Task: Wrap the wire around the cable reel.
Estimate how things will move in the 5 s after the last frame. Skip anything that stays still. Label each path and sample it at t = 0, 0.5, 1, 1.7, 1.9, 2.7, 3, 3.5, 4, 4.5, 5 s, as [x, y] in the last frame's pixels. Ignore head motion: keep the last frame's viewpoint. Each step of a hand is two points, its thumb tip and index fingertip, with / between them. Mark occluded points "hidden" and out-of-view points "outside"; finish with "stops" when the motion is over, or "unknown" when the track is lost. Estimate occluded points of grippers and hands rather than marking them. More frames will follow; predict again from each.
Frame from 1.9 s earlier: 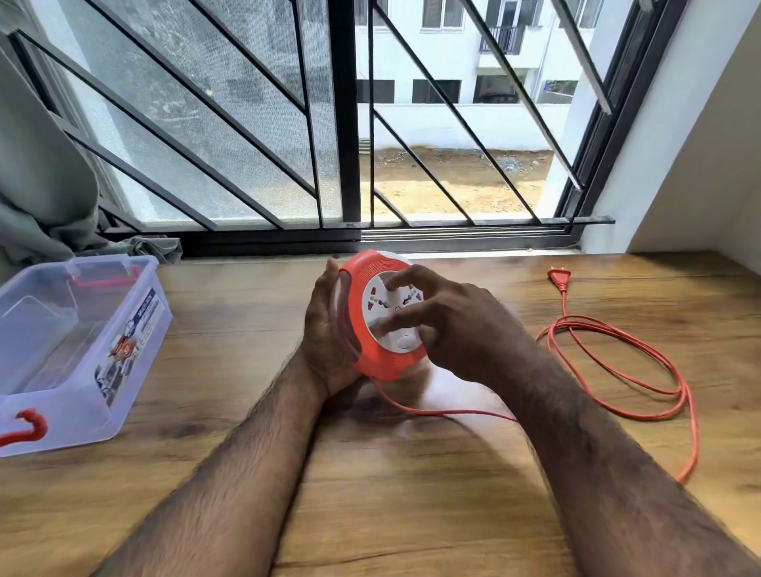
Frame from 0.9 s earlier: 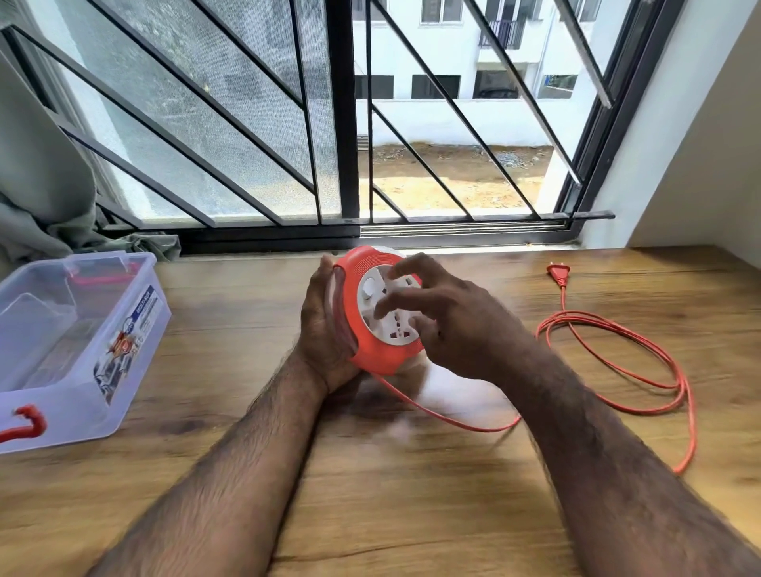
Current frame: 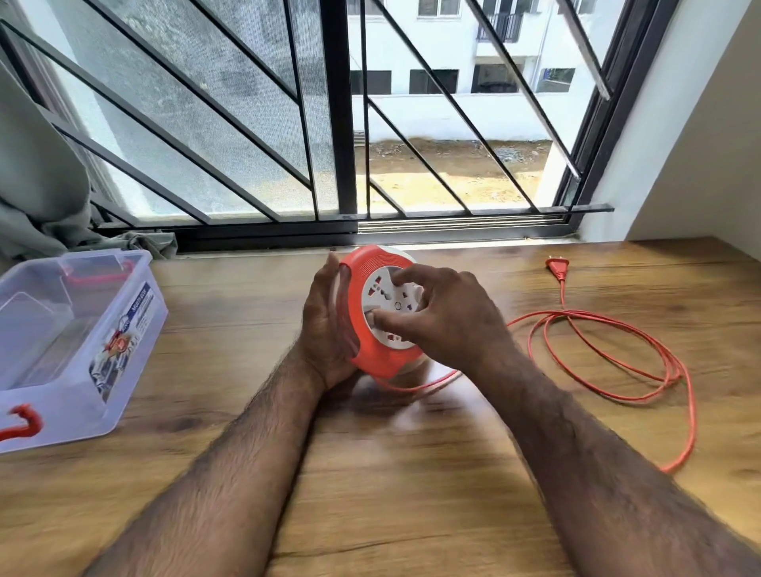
right hand: [366, 316]/[387, 279] [414, 322]/[367, 308] [386, 329]/[372, 274] [415, 313]/[375, 300] [415, 319]/[362, 310] [395, 303]/[381, 276] [423, 322]/[366, 314] [373, 317]/[387, 274] [395, 275]/[423, 310] [374, 314]/[386, 271] [390, 272]/[428, 310]

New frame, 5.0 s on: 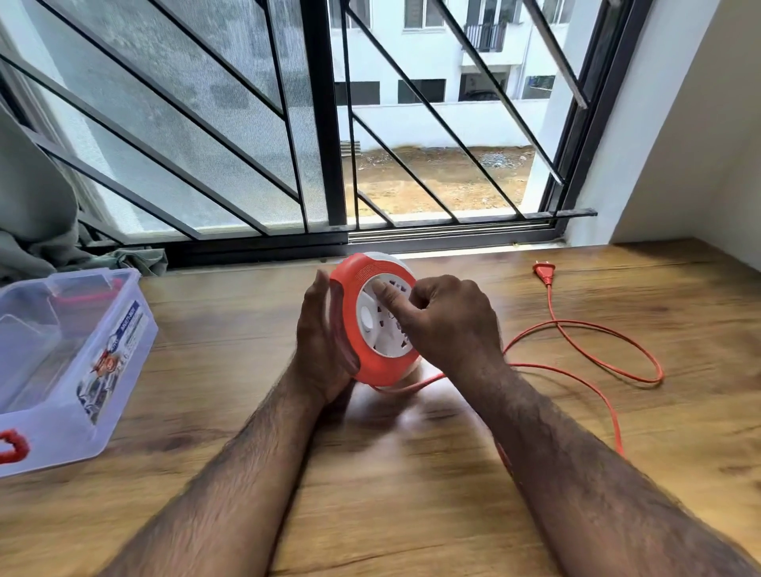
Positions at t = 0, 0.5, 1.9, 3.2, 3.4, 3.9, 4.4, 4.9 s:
left hand: [326, 274]/[388, 274] [322, 273]/[384, 279] [329, 269]/[384, 270] [307, 267]/[395, 283] [316, 266]/[396, 280] [323, 271]/[392, 281] [329, 272]/[396, 283] [323, 270]/[387, 274]
right hand: [377, 284]/[417, 319] [372, 335]/[361, 286] [358, 309]/[382, 281] [394, 329]/[350, 294] [378, 338]/[356, 289] [377, 318]/[378, 277] [379, 339]/[357, 294] [377, 311]/[381, 281]

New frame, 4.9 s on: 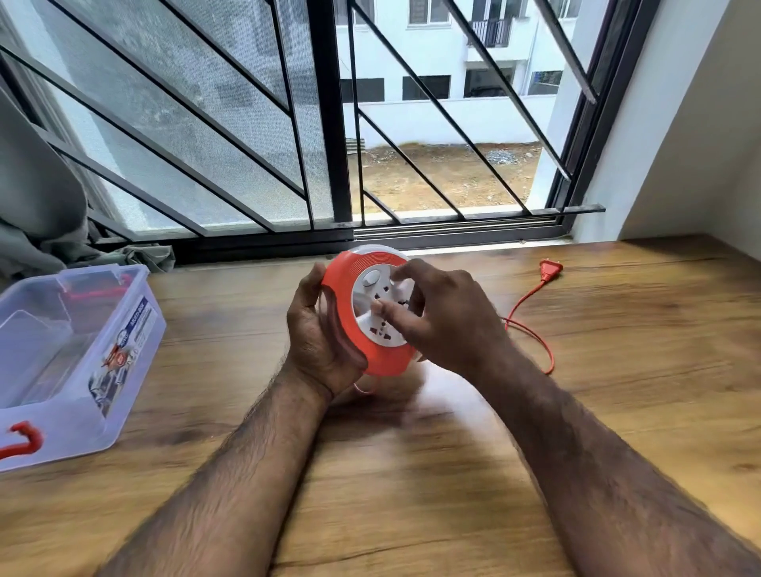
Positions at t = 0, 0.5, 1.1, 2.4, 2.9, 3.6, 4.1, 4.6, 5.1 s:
right hand: [384, 307]/[387, 276] [396, 326]/[356, 291] [371, 284]/[406, 280] [389, 326]/[363, 285] [372, 323]/[376, 275] [385, 328]/[358, 285] [365, 315]/[383, 272] [397, 321]/[368, 287] [395, 319]/[356, 285]

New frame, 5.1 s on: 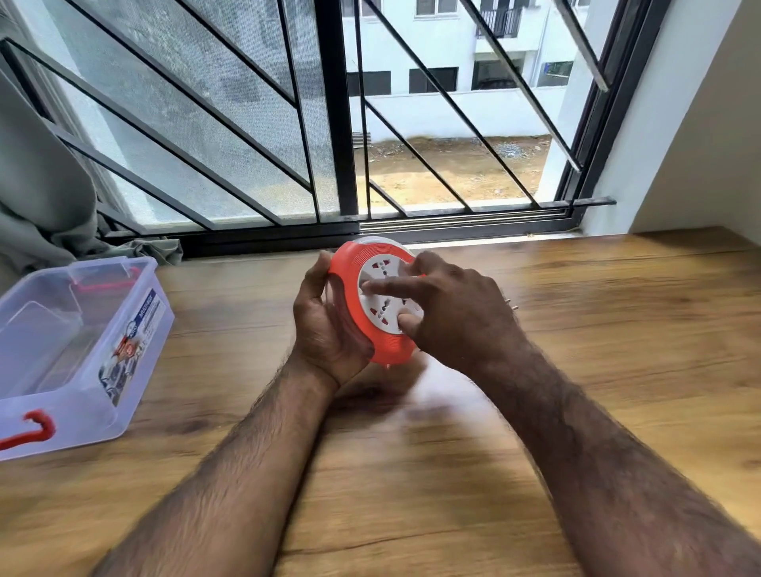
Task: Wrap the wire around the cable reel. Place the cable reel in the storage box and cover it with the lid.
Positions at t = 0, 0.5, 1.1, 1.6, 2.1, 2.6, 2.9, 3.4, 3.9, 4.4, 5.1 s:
orange and white cable reel with cord: [377, 301] [390, 303] [384, 304] [383, 301] [391, 291] [394, 313] [364, 268] [178, 243] outside [13, 337] [71, 350]
left hand: [335, 253]/[395, 262] [344, 261]/[404, 267] [337, 259]/[403, 267] [338, 257]/[396, 261] [354, 250]/[405, 257] [308, 248]/[404, 283] [235, 243]/[331, 266] [149, 226]/[154, 227] outside [23, 298]/outside [77, 300]/[57, 301]
right hand: [401, 312]/[362, 278] [381, 287]/[406, 279] [391, 322]/[375, 272] [369, 299]/[395, 266] [382, 277]/[406, 271] [399, 265]/[404, 240] [394, 231]/[399, 242] [226, 217]/[246, 216] [26, 255]/[67, 257] [35, 304]/[80, 273] [103, 336]/[121, 312]

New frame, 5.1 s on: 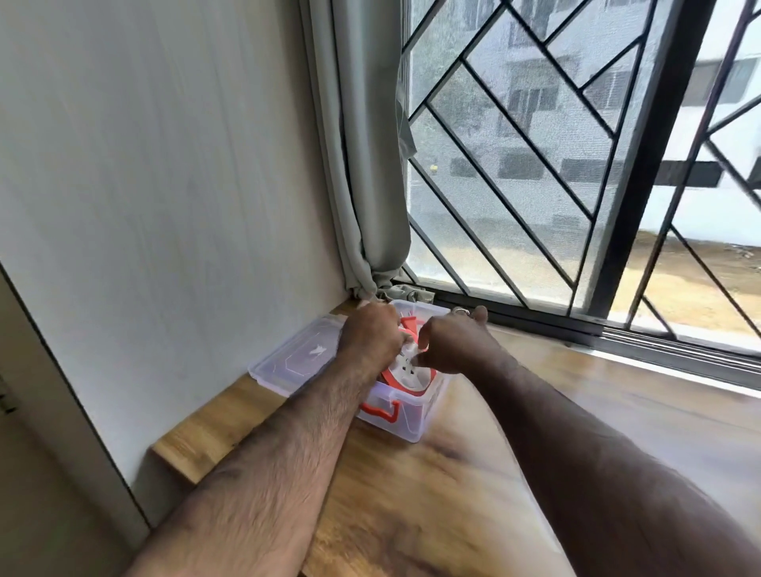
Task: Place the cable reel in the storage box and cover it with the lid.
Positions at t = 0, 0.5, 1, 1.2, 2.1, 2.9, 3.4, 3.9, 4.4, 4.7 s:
orange and white cable reel with cord: [407, 363] [397, 367] [396, 368] [396, 368] [397, 365] [397, 365] [499, 381] [704, 435] [692, 427] [682, 422]
clear storage box with red handles: [404, 393] [404, 393] [404, 393] [404, 393] [404, 393] [404, 393] [514, 406] [713, 477] [704, 470] [697, 466]
clear plastic box lid: [304, 355] [304, 355] [303, 354] [318, 343] [408, 309] [407, 349] [503, 363] [702, 417] [692, 414] [686, 411]
left hand: [408, 328]/[395, 324] [365, 304]/[362, 308] [332, 360]/[326, 361] [341, 346]/[329, 344] [370, 288]/[352, 301] [364, 332]/[350, 344] [462, 344]/[428, 358] [601, 393]/[597, 401] [605, 385]/[586, 412] [606, 388]/[585, 408]
right hand: [415, 359]/[424, 345] [405, 346]/[413, 334] [404, 330]/[415, 331] [407, 332]/[420, 329] [450, 291]/[460, 275] [442, 327]/[456, 328] [572, 375]/[611, 392] outside outside outside

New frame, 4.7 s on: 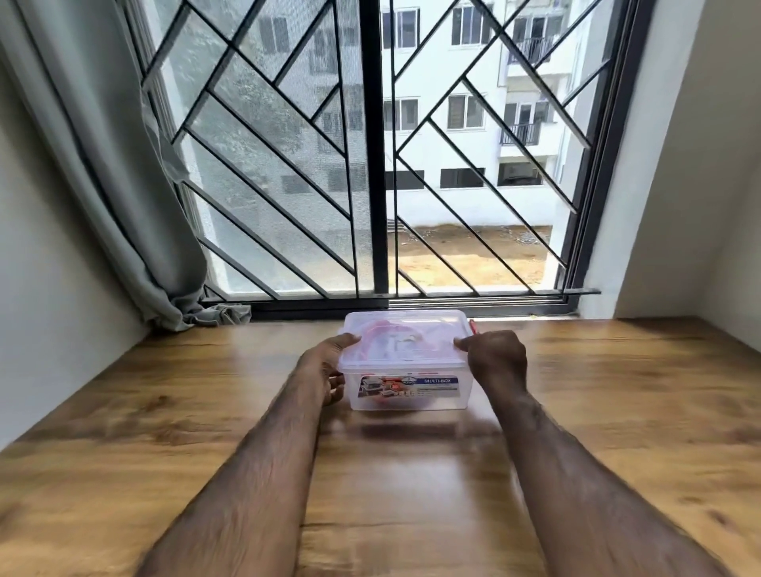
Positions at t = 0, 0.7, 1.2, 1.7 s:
orange and white cable reel with cord: [396, 346] [394, 345] [293, 353] [161, 373]
clear storage box with red handles: [408, 371] [407, 370] [316, 372] [193, 388]
clear plastic box lid: [407, 339] [406, 337] [305, 342] [175, 361]
left hand: [362, 341]/[353, 360] [349, 333]/[335, 346] [255, 354]/[237, 365] [117, 387]/[88, 406]
right hand: [456, 336]/[472, 345] [453, 336]/[462, 344] [354, 319]/[369, 322] [236, 323]/[239, 326]

